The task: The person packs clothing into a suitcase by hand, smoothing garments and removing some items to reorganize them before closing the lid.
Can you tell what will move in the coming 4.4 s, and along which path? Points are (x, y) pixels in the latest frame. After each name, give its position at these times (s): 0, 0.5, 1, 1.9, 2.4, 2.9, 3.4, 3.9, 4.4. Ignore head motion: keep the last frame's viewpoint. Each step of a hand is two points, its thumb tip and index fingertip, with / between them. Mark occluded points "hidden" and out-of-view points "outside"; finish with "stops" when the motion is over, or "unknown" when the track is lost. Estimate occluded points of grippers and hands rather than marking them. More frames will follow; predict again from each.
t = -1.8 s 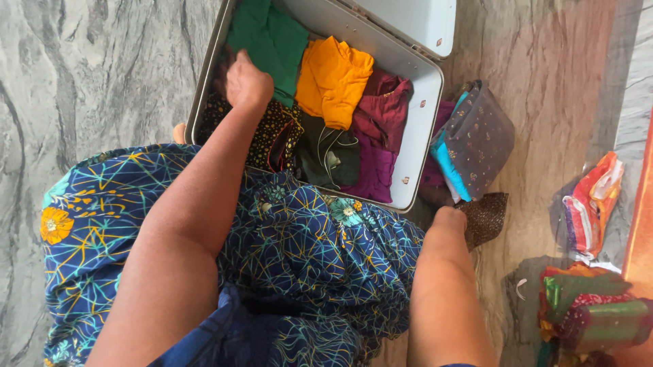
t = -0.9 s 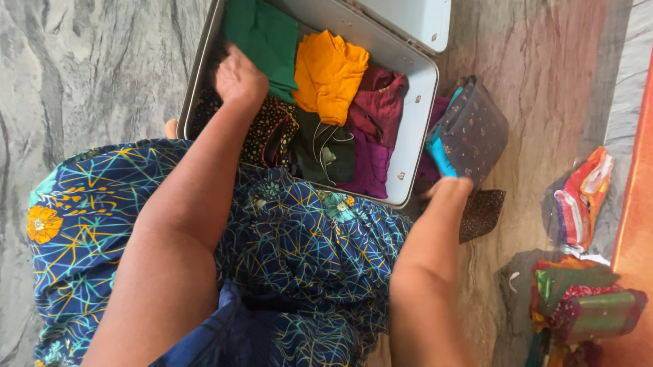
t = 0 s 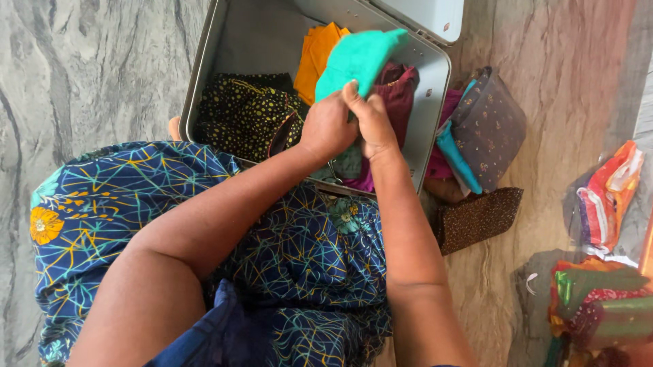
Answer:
green folded garment: (355, 63) (463, 82) (498, 149) (521, 288) (449, 277) stops
black garment with yellow dots: (248, 115) (248, 115) (253, 109) (246, 115) (283, 120) (235, 47) (272, 58) (313, 83) (266, 73)
dark green garment with white trim: (342, 165) (342, 165) (342, 165) (342, 165) (342, 165) (323, 144) (330, 138) (342, 119) (385, 139)
left hand: (355, 115)/(354, 100) (339, 116)/(328, 69) (296, 149)/(289, 90) (287, 113)/(285, 96) (269, 77)/(287, 42) (220, 38)/outside (254, 53)/outside (281, 74)/(286, 27) (244, 62)/(250, 10)
right hand: (355, 85)/(343, 81) (494, 84)/(481, 75) (473, 144)/(492, 137) (531, 284)/(540, 287) (469, 230)/(487, 229) (273, 162)/(297, 118) (304, 142)/(304, 105) (355, 118)/(345, 90) (432, 149)/(426, 107)

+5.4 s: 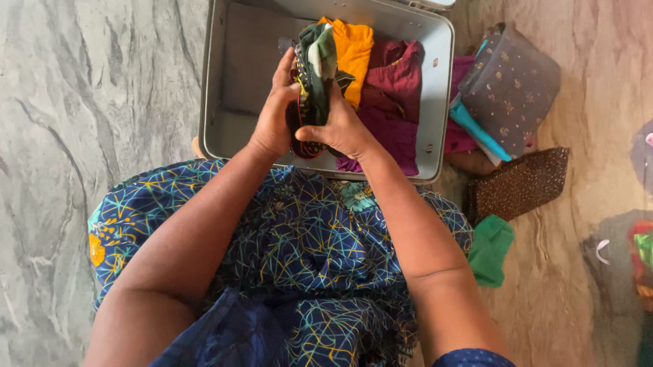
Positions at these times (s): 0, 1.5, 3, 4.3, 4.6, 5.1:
dark green garment with white trim: (319, 82) (511, 268) (505, 266) stops
orange folded garment: (351, 56) (351, 56) (346, 33) (364, 28) (354, 59) (351, 48)
left hand: (294, 88)/(294, 49) (289, 78)/(300, 62) (286, 84)/(288, 77) (296, 94)/(294, 88) stops
right hand: (296, 134)/(313, 66) (470, 252)/(503, 243) (365, 48)/(368, 33) (383, 39)/(390, 20) (359, 82)/(371, 76) (364, 67)/(371, 52)

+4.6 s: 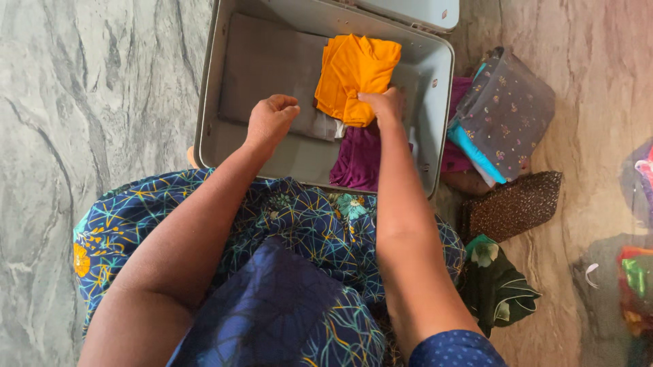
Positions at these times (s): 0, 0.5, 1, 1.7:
orange folded garment: (355, 76) (353, 67) (375, 145) (362, 151)
left hand: (296, 109)/(294, 102) (296, 109)/(294, 103) (293, 101)/(292, 94) (286, 90)/(283, 80)
right hand: (359, 98)/(370, 92) (364, 84)/(372, 69) (398, 150)/(394, 121) (379, 167)/(386, 154)

